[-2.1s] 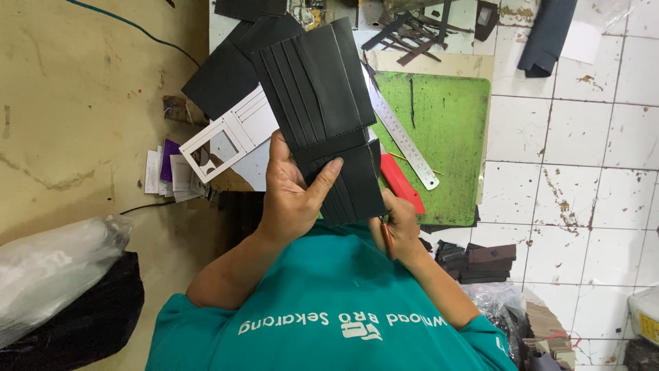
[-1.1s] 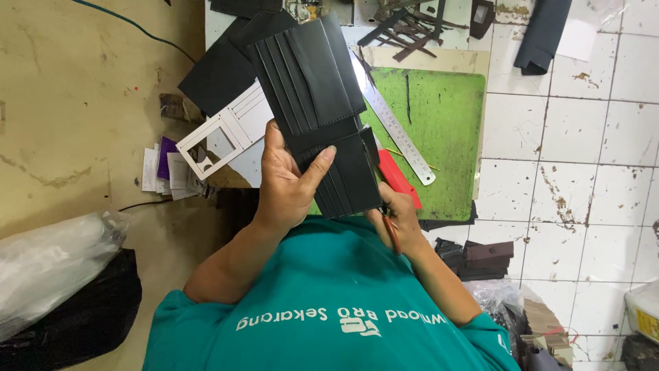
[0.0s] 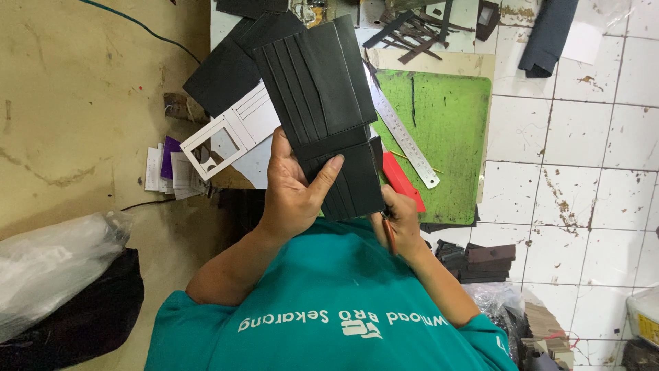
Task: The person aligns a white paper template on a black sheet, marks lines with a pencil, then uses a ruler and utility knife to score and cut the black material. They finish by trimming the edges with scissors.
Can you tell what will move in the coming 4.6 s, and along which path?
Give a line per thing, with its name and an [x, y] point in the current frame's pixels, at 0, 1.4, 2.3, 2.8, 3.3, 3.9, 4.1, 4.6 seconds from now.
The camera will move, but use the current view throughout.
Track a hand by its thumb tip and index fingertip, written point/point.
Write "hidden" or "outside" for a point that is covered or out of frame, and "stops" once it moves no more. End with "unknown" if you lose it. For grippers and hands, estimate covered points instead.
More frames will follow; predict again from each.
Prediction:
black leather wallet panel: [324, 124] [350, 140] [323, 142] [332, 144] [335, 150] stops
orange-handled scissors: [384, 209] [401, 177] [477, 45] [380, 218] stops
left hand: [342, 156]/[318, 120] [342, 154]/[331, 130] [326, 146]/[310, 107] [336, 139]/[321, 107] [338, 145]/[323, 112] stops
right hand: [367, 204]/[372, 211] [380, 177]/[377, 181] [450, 40]/[452, 60] [361, 224]/[358, 224] [369, 222]/[361, 225] [376, 221]/[366, 219] [372, 223]/[363, 220] [369, 224]/[366, 225]

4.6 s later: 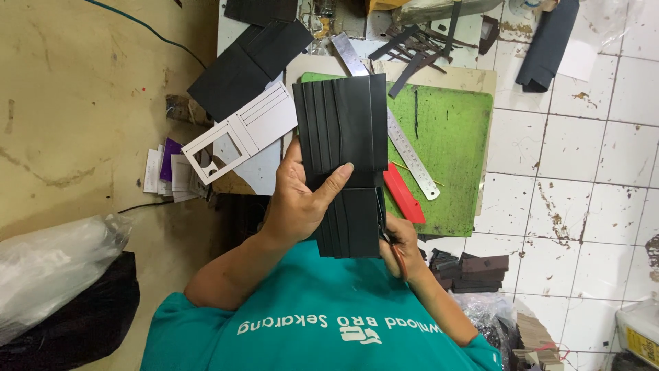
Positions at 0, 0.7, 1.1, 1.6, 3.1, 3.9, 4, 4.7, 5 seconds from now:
black leather wallet panel: [344, 165] [347, 171] [346, 168] [344, 168] [341, 179] [352, 186] [352, 187] [344, 181] [345, 177]
orange-handled scissors: [385, 231] [388, 232] [388, 232] [385, 229] [389, 192] [391, 227] [391, 226] [395, 198] [381, 234]
left hand: [344, 159]/[329, 125] [352, 168]/[336, 136] [351, 168]/[337, 136] [342, 174]/[332, 150] [339, 181]/[329, 150] [356, 195]/[346, 158] [356, 196]/[348, 160] [358, 198]/[335, 156] [362, 192]/[336, 150]
right hand: [370, 235]/[366, 235] [368, 241]/[372, 249] [365, 227]/[369, 239] [368, 232]/[370, 240] [373, 196]/[369, 189] [371, 214]/[362, 203] [368, 212]/[365, 209] [385, 199]/[376, 201] [379, 240]/[357, 216]

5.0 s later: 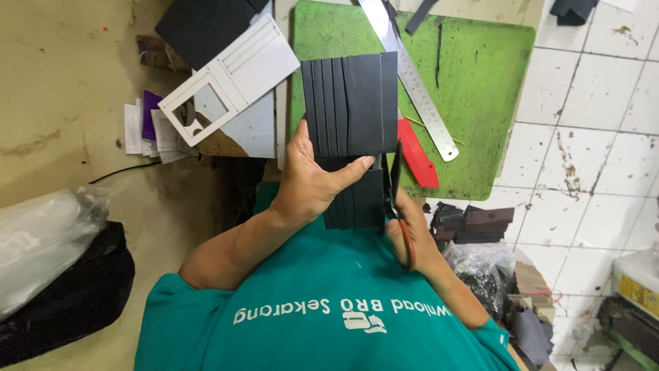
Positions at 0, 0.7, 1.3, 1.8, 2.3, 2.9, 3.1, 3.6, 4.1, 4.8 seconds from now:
orange-handled scissors: [392, 208] [395, 194] stops
left hand: [371, 159]/[340, 107] [377, 162]/[349, 115] stops
right hand: [390, 216]/[365, 186] [387, 205]/[370, 165] [383, 209]/[368, 172] [379, 211]/[370, 166] [386, 205]/[369, 157] [380, 208]/[367, 160] [385, 206]/[371, 165] [391, 208]/[364, 175] [395, 209]/[366, 185] [403, 214]/[367, 194]

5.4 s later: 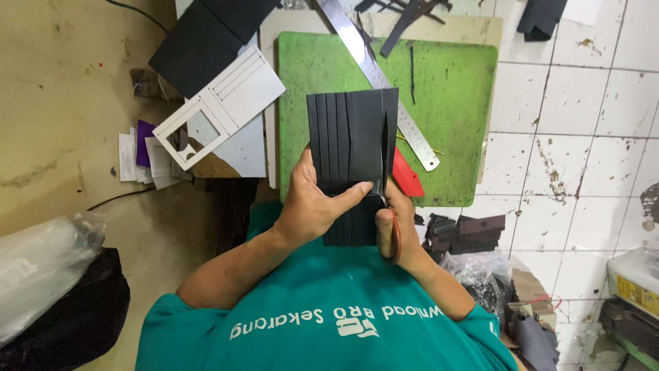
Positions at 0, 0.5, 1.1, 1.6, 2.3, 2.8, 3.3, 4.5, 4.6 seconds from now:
black leather wallet panel: [352, 168] [352, 174] [355, 179] [354, 176] [356, 181] [354, 180] [327, 181] [320, 184] [318, 185]
orange-handled scissors: [385, 196] [386, 195] [388, 197] [391, 183] [399, 169] [398, 164] [395, 168] [389, 173] [394, 174]
left hand: [369, 185]/[345, 141] [371, 192]/[350, 146] [372, 196]/[349, 148] [370, 193]/[350, 150] [381, 196]/[360, 149] [377, 195]/[359, 151] [337, 214]/[327, 153] [317, 217]/[321, 160] [316, 218]/[320, 159]
right hand: [380, 210]/[351, 183] [389, 214]/[358, 189] [389, 209]/[359, 195] [391, 196]/[353, 174] [414, 174]/[361, 149] [412, 170]/[363, 144] [407, 194]/[365, 158] [390, 214]/[361, 171] [397, 219]/[368, 174]

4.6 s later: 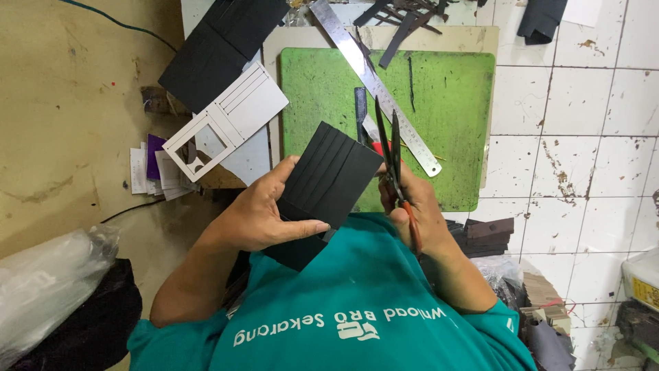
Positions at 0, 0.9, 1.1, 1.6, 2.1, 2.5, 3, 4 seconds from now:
black leather wallet panel: [321, 194] [318, 194] [318, 194] [317, 195] [315, 194] [315, 191] [298, 146] [284, 153]
orange-handled scissors: [395, 181] [394, 191] [393, 192] [393, 192] [392, 192] [406, 185] [406, 162] [437, 91]
left hand: [320, 225]/[323, 168] [309, 227]/[318, 173] [318, 228]/[327, 169] [318, 231]/[328, 174] [315, 228]/[324, 172] [324, 222]/[323, 162] [347, 187]/[324, 150] [317, 165]/[299, 119]
right hand: [399, 225]/[370, 181] [393, 236]/[378, 205] [393, 234]/[376, 201] [393, 239]/[375, 200] [392, 234]/[375, 205] [417, 216]/[377, 181] [374, 172]/[378, 153] [436, 117]/[441, 98]

